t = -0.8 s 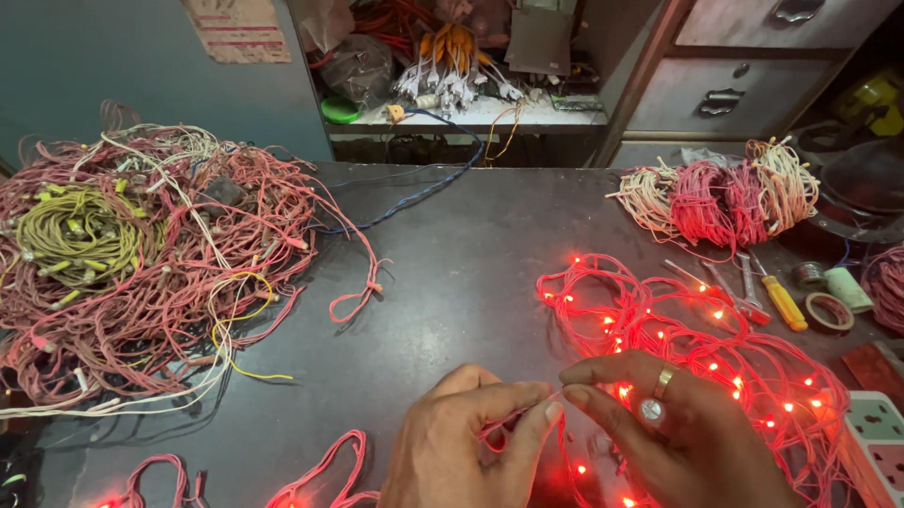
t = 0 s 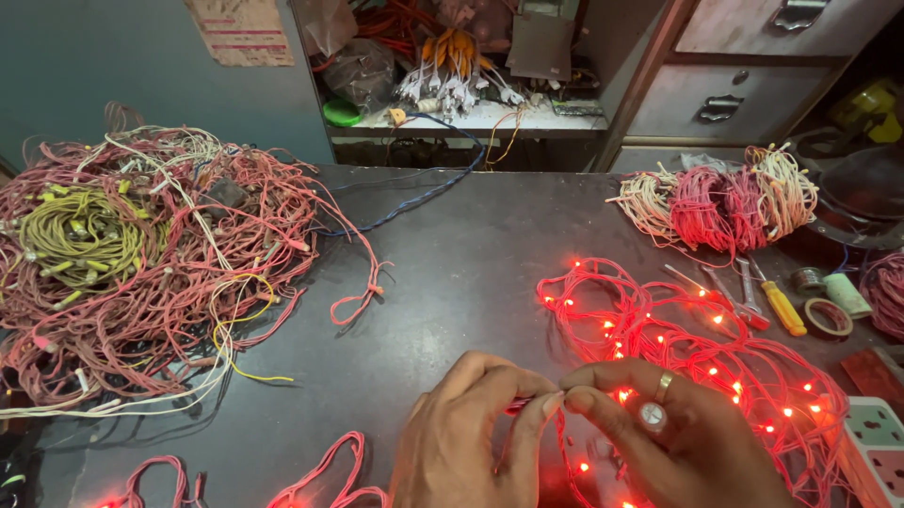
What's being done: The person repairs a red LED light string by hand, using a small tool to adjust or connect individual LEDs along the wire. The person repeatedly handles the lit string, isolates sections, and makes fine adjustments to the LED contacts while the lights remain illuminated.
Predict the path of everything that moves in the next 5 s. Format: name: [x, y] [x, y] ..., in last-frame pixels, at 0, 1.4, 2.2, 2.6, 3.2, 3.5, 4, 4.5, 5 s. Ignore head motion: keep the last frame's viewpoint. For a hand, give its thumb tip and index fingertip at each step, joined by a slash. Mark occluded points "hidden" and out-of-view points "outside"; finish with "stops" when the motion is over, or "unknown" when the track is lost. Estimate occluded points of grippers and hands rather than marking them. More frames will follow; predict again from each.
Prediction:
red LED light string: [657, 364] [653, 367] [653, 365] [656, 364] [627, 362] [622, 363] [648, 362] [666, 374] [679, 362]
small red-handled tool with black tip: hidden hidden hidden hidden hidden hidden hidden [728, 368] [538, 336]
left hand: [546, 402]/[543, 393] [546, 426]/[545, 415] [563, 427]/[560, 417] [540, 420]/[548, 411] [536, 429]/[532, 416] [531, 429]/[528, 421] [541, 420]/[539, 408] [513, 412]/[508, 395] [509, 413]/[506, 395]
right hand: [592, 409]/[586, 388] [582, 443]/[577, 427] [603, 418]/[608, 436] [600, 413]/[588, 426] [578, 440]/[572, 416] [582, 433]/[576, 412] [589, 406]/[592, 414] [812, 300]/[774, 293] [582, 380]/[561, 340]

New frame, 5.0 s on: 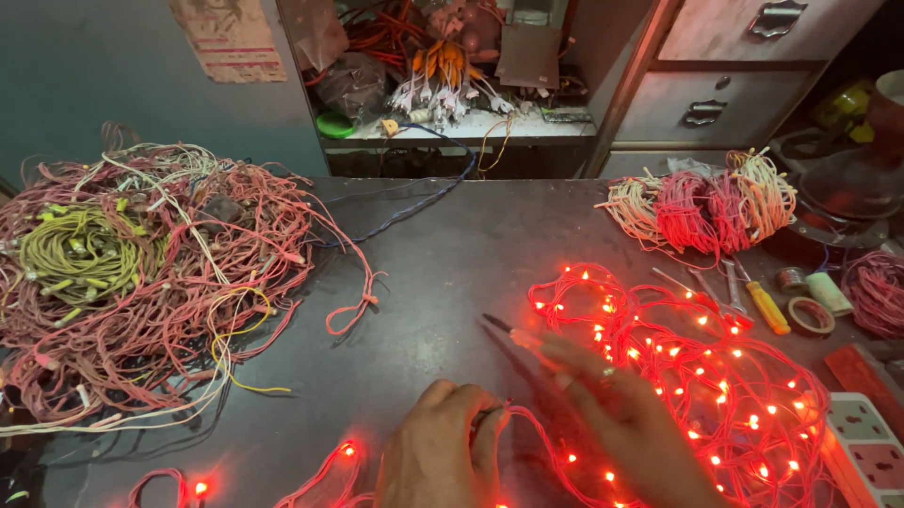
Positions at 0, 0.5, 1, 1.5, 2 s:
red LED light string: [657, 364] [658, 407] [696, 456] [709, 458] [696, 436]
small red-handled tool with black tip: [528, 341] [507, 369] stops
left hand: [498, 417]/[495, 400] [480, 396]/[460, 384] outside outside outside/[256, 488]
right hand: [567, 384]/[547, 345] [664, 385]/[651, 351] outside outside outside

